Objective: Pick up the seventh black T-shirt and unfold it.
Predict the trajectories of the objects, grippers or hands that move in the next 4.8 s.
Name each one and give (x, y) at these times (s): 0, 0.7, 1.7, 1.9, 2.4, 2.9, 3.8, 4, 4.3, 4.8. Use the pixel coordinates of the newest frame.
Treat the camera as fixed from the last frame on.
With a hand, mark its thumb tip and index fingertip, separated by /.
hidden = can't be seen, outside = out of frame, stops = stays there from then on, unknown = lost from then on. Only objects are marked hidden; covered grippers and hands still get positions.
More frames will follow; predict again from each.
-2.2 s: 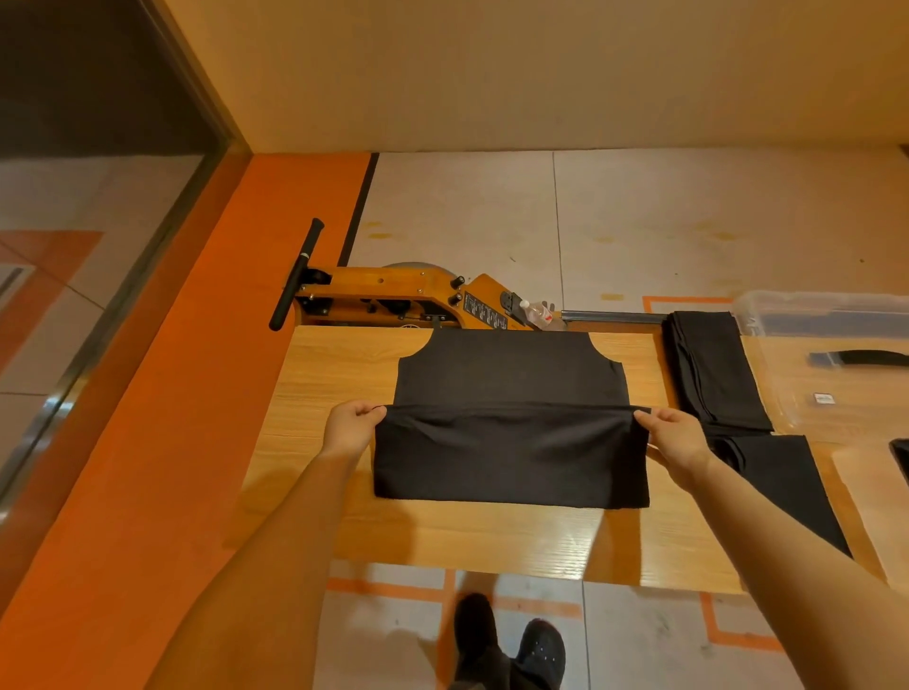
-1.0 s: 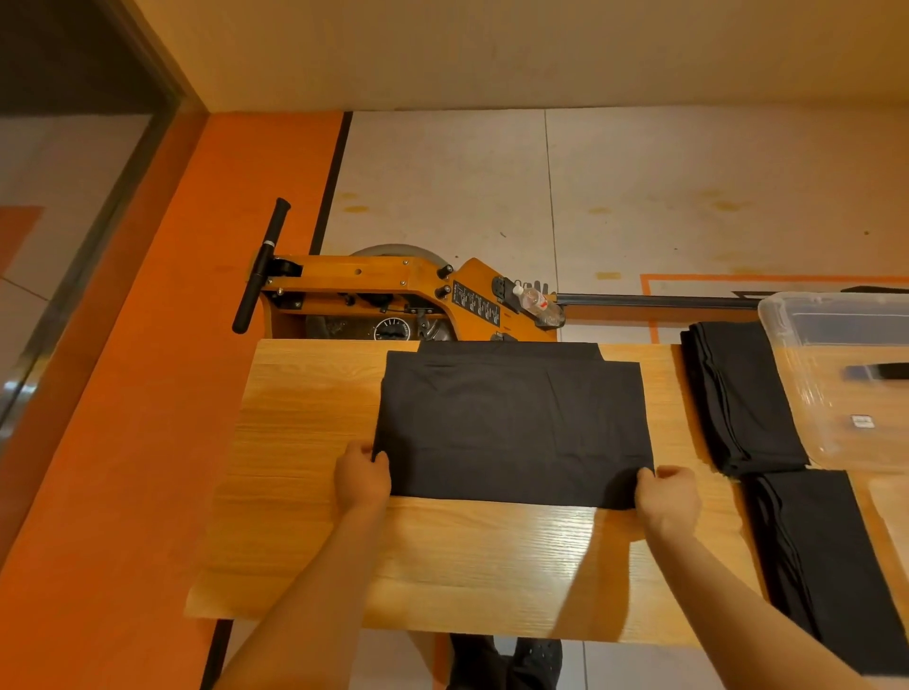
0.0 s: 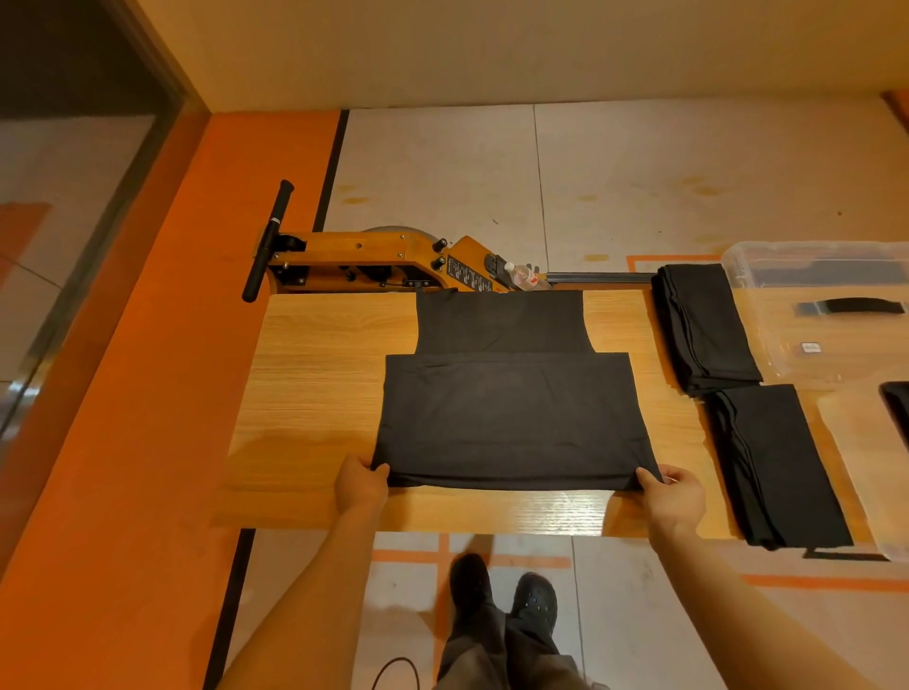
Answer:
black sleeveless T-shirt: (511, 398) (510, 422) (510, 423) (510, 423) (500, 429) stops
left hand: (384, 466)/(375, 465) (376, 508)/(373, 508) (376, 517)/(372, 523) (381, 483)/(361, 485) (463, 429)/(457, 389) (449, 375)/(433, 341) (444, 318)/(431, 295) (444, 325)/(438, 298) (442, 324)/(428, 293) (455, 330)/(444, 296)
right hand: (642, 471)/(655, 473) (645, 525)/(657, 528) (653, 522)/(664, 526) (649, 496)/(675, 492) (528, 449)/(547, 410) (543, 382)/(558, 359) (496, 342)/(501, 326) (462, 333)/(464, 316) (454, 327)/(459, 304) (490, 339)/(498, 313)

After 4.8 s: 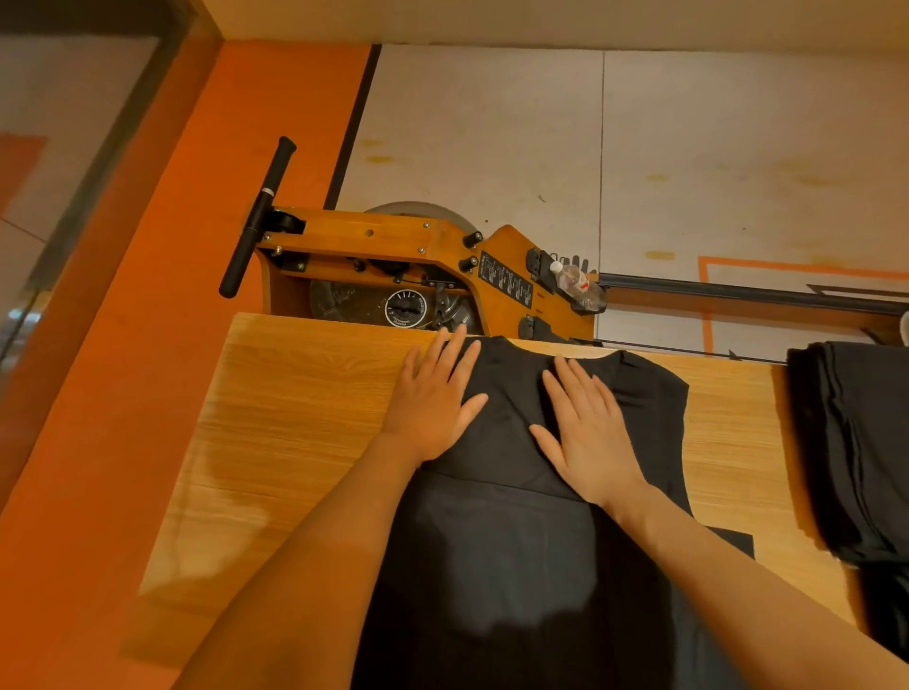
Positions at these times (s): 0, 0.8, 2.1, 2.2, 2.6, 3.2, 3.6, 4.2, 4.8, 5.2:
black sleeveless T-shirt: (528, 529) (528, 529) (545, 541) (545, 542) (547, 538) (554, 497) (554, 486) (563, 487) (555, 480) (555, 480)
left hand: (483, 394)/(472, 341) (579, 472)/(588, 412) (384, 469)/(375, 478) (382, 467)/(379, 495) (375, 434)/(370, 430) (385, 349)/(378, 339) (392, 331)/(386, 323) (461, 365)/(443, 332) (489, 483)/(469, 423) (452, 568)/(434, 506)
right hand: (533, 419)/(547, 375) (625, 422)/(643, 380) (730, 548)/(740, 579) (732, 543)/(735, 576) (762, 507)/(756, 512) (750, 396)/(744, 394) (734, 371)/(727, 379) (652, 402)/(678, 365) (588, 506)/(616, 452) (642, 599)/(676, 549)

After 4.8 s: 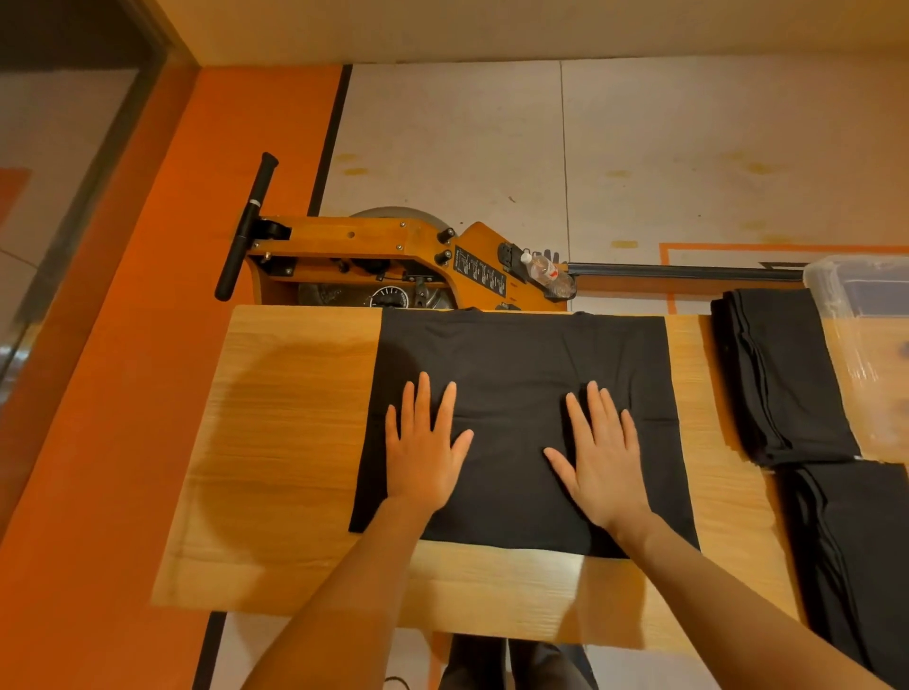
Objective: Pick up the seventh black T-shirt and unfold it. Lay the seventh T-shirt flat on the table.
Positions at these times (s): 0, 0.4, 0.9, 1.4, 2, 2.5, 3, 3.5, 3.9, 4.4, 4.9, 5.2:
black sleeveless T-shirt: (523, 427) (523, 427) (523, 427) (523, 427) (522, 429) (522, 428) (522, 411) (521, 375) (523, 370) (522, 364) (531, 362) (531, 365)
left hand: (467, 433)/(446, 383) (440, 507)/(421, 456) (412, 513)/(383, 468) (374, 527)/(360, 490) (359, 513)/(355, 524) (357, 515)/(379, 497) (377, 437)/(384, 431) (371, 332)/(372, 329) (387, 320)/(386, 322) (490, 358)/(491, 358) (534, 391)/(528, 377) (540, 400)/(540, 392)
right hand: (551, 442)/(574, 398) (598, 512)/(628, 474) (625, 519)/(664, 485) (701, 546)/(718, 548) (699, 547)/(707, 549) (693, 548)/(683, 516) (674, 461)/(673, 454) (678, 339)/(675, 339) (662, 322)/(671, 317) (563, 362)/(565, 357) (547, 396)/(557, 381) (548, 398)/(545, 394)

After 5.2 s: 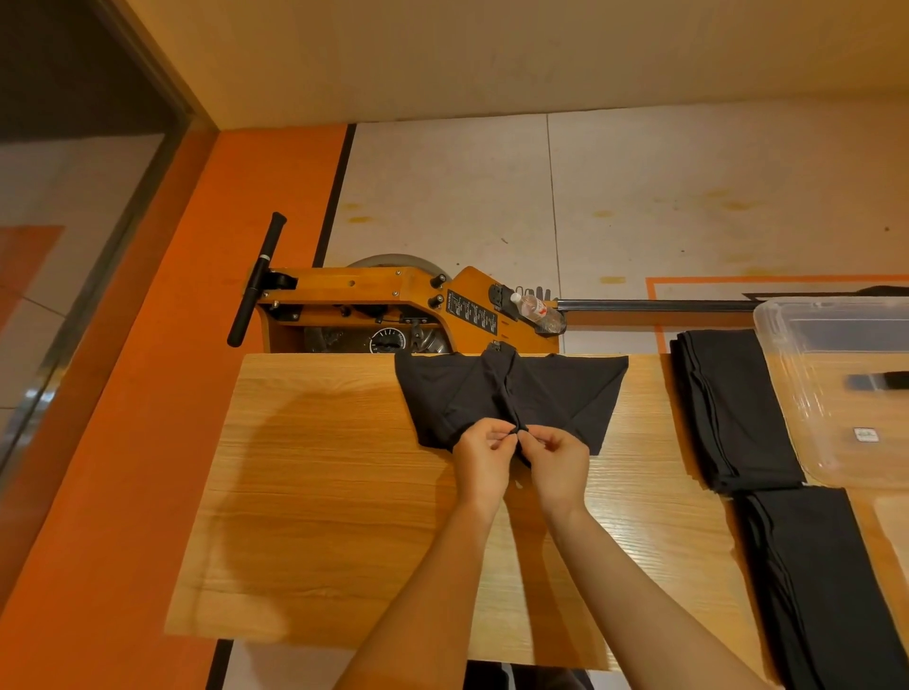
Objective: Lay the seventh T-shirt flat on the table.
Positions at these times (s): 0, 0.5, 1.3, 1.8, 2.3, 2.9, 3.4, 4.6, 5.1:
black sleeveless T-shirt: (508, 403) (510, 403) (511, 403) (516, 403) (521, 404) (520, 395) (519, 384) (497, 343) (503, 266)
left hand: (512, 435)/(512, 427) (505, 431)/(514, 422) (477, 367)/(475, 365) (502, 351)/(494, 343) (497, 351)/(493, 351) (461, 345)/(459, 339) (433, 333)/(454, 330) (386, 264)/(388, 253) (388, 218)/(389, 207)
right hand: (520, 433)/(518, 429) (518, 432)/(516, 430) (529, 439)/(534, 435) (538, 440)/(536, 435) (553, 443)/(547, 437) (591, 421)/(572, 413) (620, 387)/(601, 373) (611, 268)/(618, 241) (621, 218)/(629, 187)

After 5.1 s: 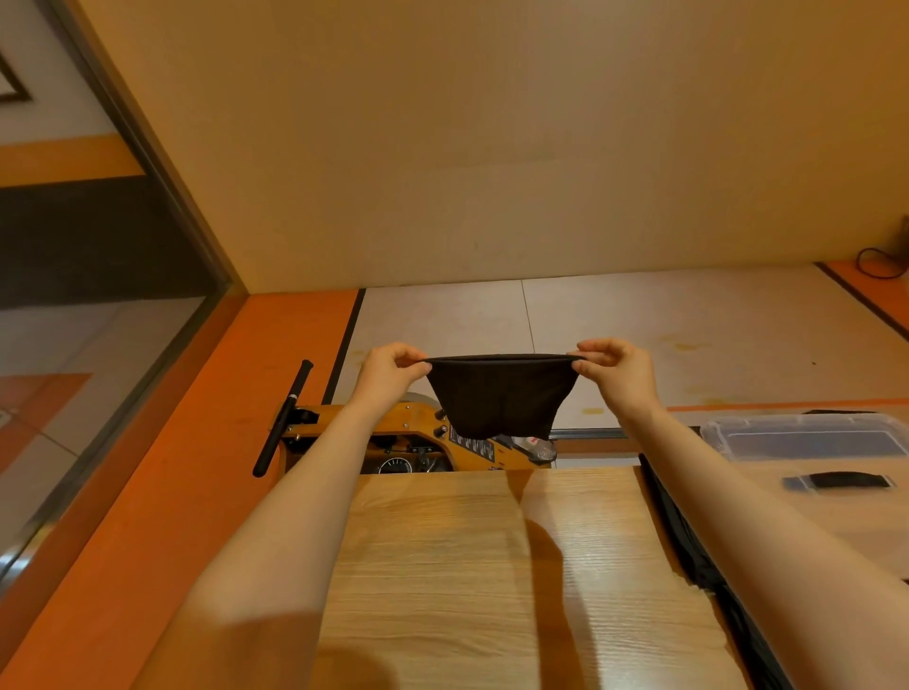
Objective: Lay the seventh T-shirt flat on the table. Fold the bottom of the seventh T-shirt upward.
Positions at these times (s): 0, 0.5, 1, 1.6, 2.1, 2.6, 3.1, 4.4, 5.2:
black sleeveless T-shirt: (503, 396) (512, 512) (514, 571) (514, 579) (516, 566) stops
left hand: (427, 365)/(427, 358) (451, 532)/(450, 529) (448, 640)/(449, 634) (455, 600)/(457, 597) (456, 570)/(455, 568) (458, 556)/(449, 566) (460, 594)/(441, 569) (497, 627)/(484, 576) (466, 500)/(452, 492)
right hand: (577, 363)/(579, 345) (596, 534)/(594, 517) (600, 642)/(596, 628) (591, 627)/(589, 611) (579, 580)/(579, 570) (572, 572)/(581, 564) (578, 609)/(591, 591) (529, 635)/(547, 590) (557, 499)/(577, 499)

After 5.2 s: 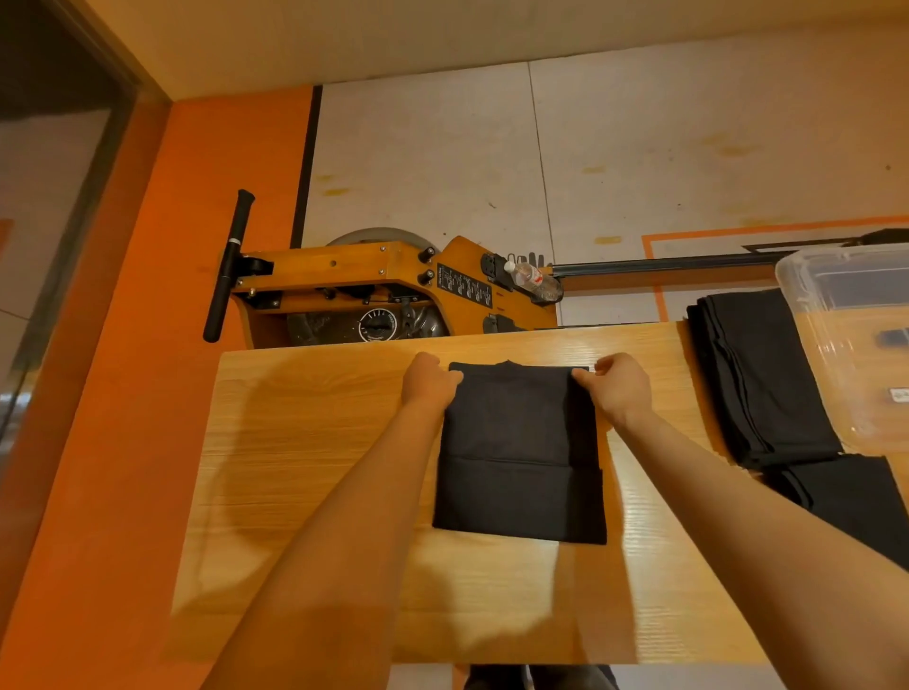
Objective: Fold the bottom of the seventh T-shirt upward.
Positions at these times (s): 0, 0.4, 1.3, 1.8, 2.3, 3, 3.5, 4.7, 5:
black sleeveless T-shirt: (520, 450) (520, 449) (519, 491) (518, 495) (526, 503) (521, 503) (521, 500) (669, 429) (779, 376)
left hand: (457, 374)/(439, 362) (464, 372)/(459, 371) (451, 491)/(454, 483) (446, 523)/(453, 518) (493, 499)/(488, 454) (484, 504)/(456, 461) (466, 486)/(440, 468) (600, 372)/(618, 351) (714, 291)/(747, 280)
right hand: (574, 368)/(598, 366) (578, 373)/(581, 376) (590, 499)/(589, 490) (591, 542)/(589, 532) (562, 511)/(574, 470) (570, 503)/(603, 473) (583, 498)/(594, 507) (743, 486)/(764, 448) (831, 447)/(870, 422)

